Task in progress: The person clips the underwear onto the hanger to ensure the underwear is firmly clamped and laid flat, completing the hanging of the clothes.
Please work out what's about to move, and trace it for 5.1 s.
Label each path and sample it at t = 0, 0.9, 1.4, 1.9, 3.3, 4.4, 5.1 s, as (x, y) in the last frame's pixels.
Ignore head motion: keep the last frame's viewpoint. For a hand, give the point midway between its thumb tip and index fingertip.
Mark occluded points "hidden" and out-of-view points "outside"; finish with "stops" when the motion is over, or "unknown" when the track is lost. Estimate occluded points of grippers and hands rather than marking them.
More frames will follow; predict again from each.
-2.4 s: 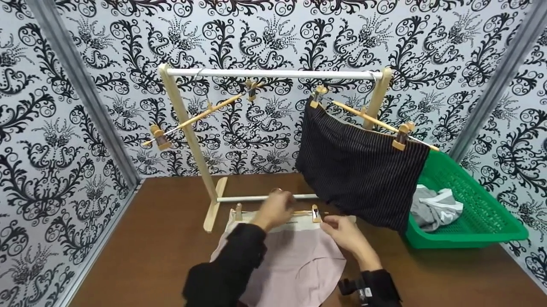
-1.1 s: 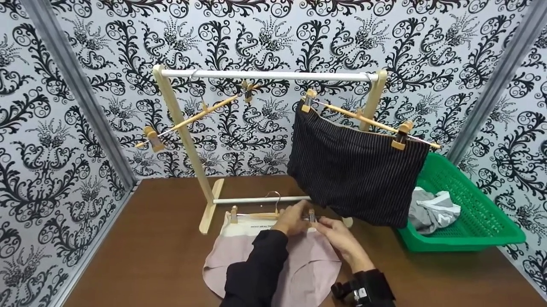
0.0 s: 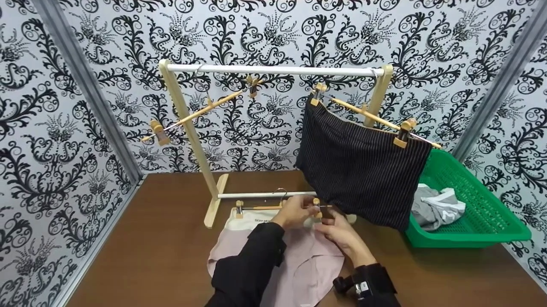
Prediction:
left hand: (320, 208) (318, 198) (319, 198) (317, 197) (318, 199) (288, 204) (278, 216)
right hand: (319, 219) (318, 214) (321, 210) (320, 209) (328, 205) (328, 211) (326, 218)

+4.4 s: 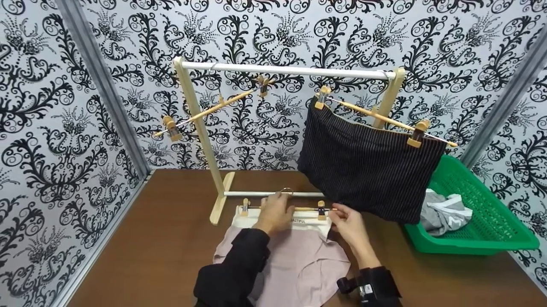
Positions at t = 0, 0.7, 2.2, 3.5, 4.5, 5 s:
pink underwear with white waistband: (286, 258) (286, 258) (286, 251) (297, 225) (304, 180) (302, 179)
wooden clip hanger: (291, 209) (285, 213) (290, 193) (310, 167) (314, 113) (311, 115)
left hand: (294, 204) (284, 215) (286, 193) (304, 159) (311, 107) (311, 110)
right hand: (333, 212) (331, 219) (314, 212) (317, 191) (317, 131) (312, 132)

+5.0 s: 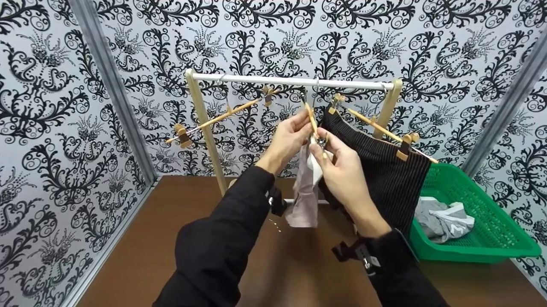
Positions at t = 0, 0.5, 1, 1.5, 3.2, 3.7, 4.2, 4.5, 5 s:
pink underwear with white waistband: (305, 182) (309, 182) (296, 186) (310, 166) stops
gray boxer briefs with white trim: (443, 220) (443, 220) (443, 220) (443, 220) (433, 222) (428, 216) (439, 225) (444, 198) (469, 188)
left hand: (314, 119) (310, 117) (304, 122) (289, 136) (430, 227) (431, 228) (432, 229) (443, 208) (469, 205)
right hand: (315, 139) (313, 139) (306, 144) (334, 166) (426, 214) unknown

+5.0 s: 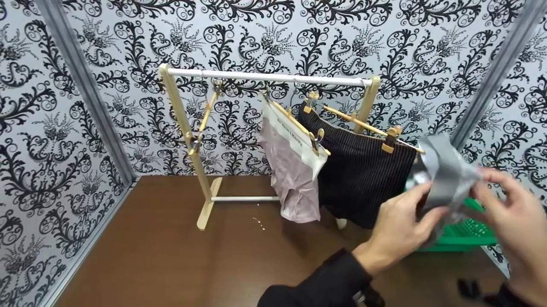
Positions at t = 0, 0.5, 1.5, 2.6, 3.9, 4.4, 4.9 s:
gray boxer briefs with white trim: (443, 182) (347, 253) (279, 279) (266, 263) (247, 228) (244, 245) (244, 249)
left hand: (443, 198) (337, 217) (285, 251) (262, 234) (192, 204) (189, 208) (199, 214)
right hand: (467, 186) (375, 236) (284, 256) (281, 231) (311, 199) (303, 209) (296, 214)

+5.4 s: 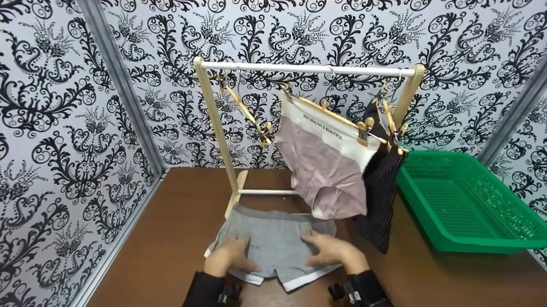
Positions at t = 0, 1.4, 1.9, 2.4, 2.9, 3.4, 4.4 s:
wooden clip hanger: (241, 106) (241, 106) (240, 108) (250, 104) (256, 102) (263, 110) (267, 123)
gray boxer briefs with white trim: (275, 245) (285, 276) stops
right hand: (305, 254) (274, 189) (247, 137) (256, 132) (268, 135) (282, 154) (289, 169)

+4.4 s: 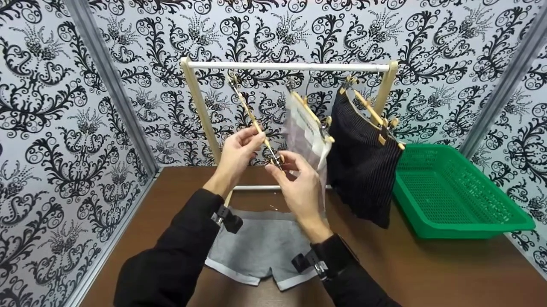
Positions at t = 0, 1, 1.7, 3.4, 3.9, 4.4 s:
wooden clip hanger: (254, 119) (259, 137) (254, 175) (280, 208) stops
left hand: (265, 134) (217, 131) (211, 155) (246, 204) (242, 207) (235, 215)
right hand: (274, 162) (298, 167) (299, 186) (321, 212) (322, 209) (312, 225)

